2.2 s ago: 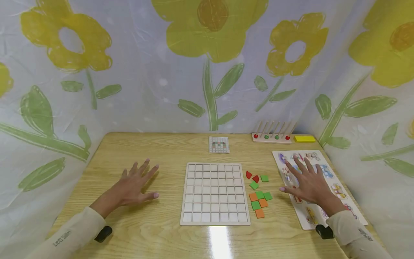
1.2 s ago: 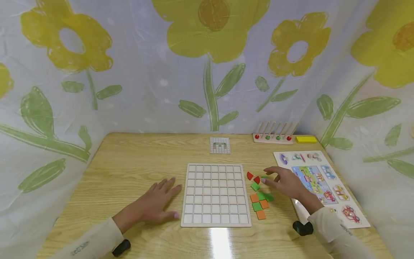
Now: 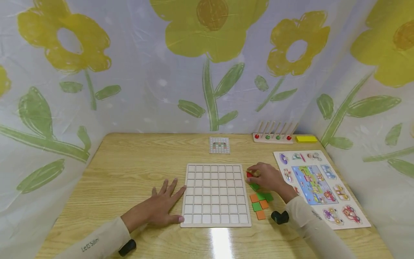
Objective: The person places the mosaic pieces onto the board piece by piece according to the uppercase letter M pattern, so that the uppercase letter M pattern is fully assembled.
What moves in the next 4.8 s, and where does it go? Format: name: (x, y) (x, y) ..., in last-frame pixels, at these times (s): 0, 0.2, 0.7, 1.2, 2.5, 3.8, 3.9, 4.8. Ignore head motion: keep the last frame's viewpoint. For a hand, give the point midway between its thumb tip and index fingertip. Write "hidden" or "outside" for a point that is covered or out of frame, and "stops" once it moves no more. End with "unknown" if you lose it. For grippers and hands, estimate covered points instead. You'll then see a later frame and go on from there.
red quarter-circle tile: (249, 175) (249, 175) (249, 175) (249, 173) (237, 173) (216, 178) (214, 178) (204, 181)
right hand: (241, 174) (241, 175) (241, 174) (241, 174) (230, 175) (211, 178) (210, 178) (200, 181)

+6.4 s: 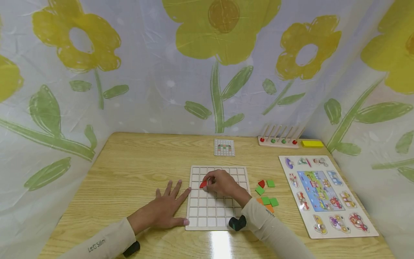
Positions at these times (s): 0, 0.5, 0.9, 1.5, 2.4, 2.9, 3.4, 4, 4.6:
right hand: (199, 184) (200, 185) (199, 185) (199, 183) (217, 178) (232, 172) (250, 174) (262, 180) (264, 181)

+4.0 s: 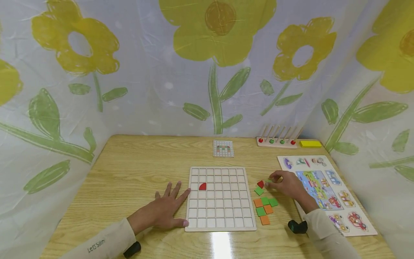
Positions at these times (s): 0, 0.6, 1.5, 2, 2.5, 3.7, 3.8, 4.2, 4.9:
green square tile: (269, 183) (270, 183) (269, 182) (266, 179) (260, 179) (239, 181) (237, 181) (232, 183) (222, 186)
right hand: (261, 180) (263, 182) (262, 182) (258, 179) (252, 178) (232, 180) (230, 181) (225, 182) (217, 184)

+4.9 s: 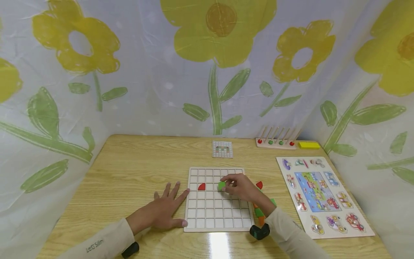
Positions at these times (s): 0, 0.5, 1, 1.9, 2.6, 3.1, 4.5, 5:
green square tile: (221, 186) (216, 185) (213, 185) stops
right hand: (216, 185) (211, 183) (208, 184) (206, 186) (205, 186) (206, 185) (236, 186) (246, 192)

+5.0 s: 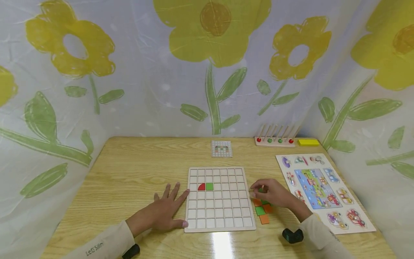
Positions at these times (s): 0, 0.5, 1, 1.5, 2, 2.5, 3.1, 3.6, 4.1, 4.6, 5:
orange square tile: (257, 203) (257, 203) (257, 203) (257, 202) (257, 201) (256, 198) (251, 196) (244, 196) (235, 195) (231, 190) (227, 188)
right hand: (245, 191) (249, 199) (248, 200) (248, 201) (248, 201) (245, 199) (240, 199) (235, 197) (228, 195) (224, 190) (221, 188)

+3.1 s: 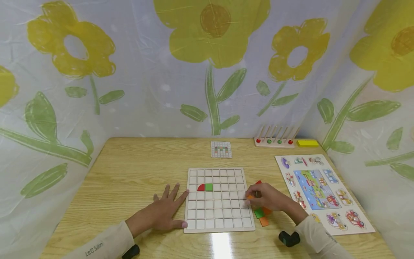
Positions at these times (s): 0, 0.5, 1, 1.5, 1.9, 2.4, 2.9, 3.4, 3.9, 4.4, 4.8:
orange square tile: (250, 197) (243, 197) (235, 195) (230, 191) (227, 188) (223, 187) (221, 187) (219, 185) stops
right hand: (240, 199) (235, 197) (228, 195) (223, 191) (220, 189) (217, 187) (215, 186) (214, 185) stops

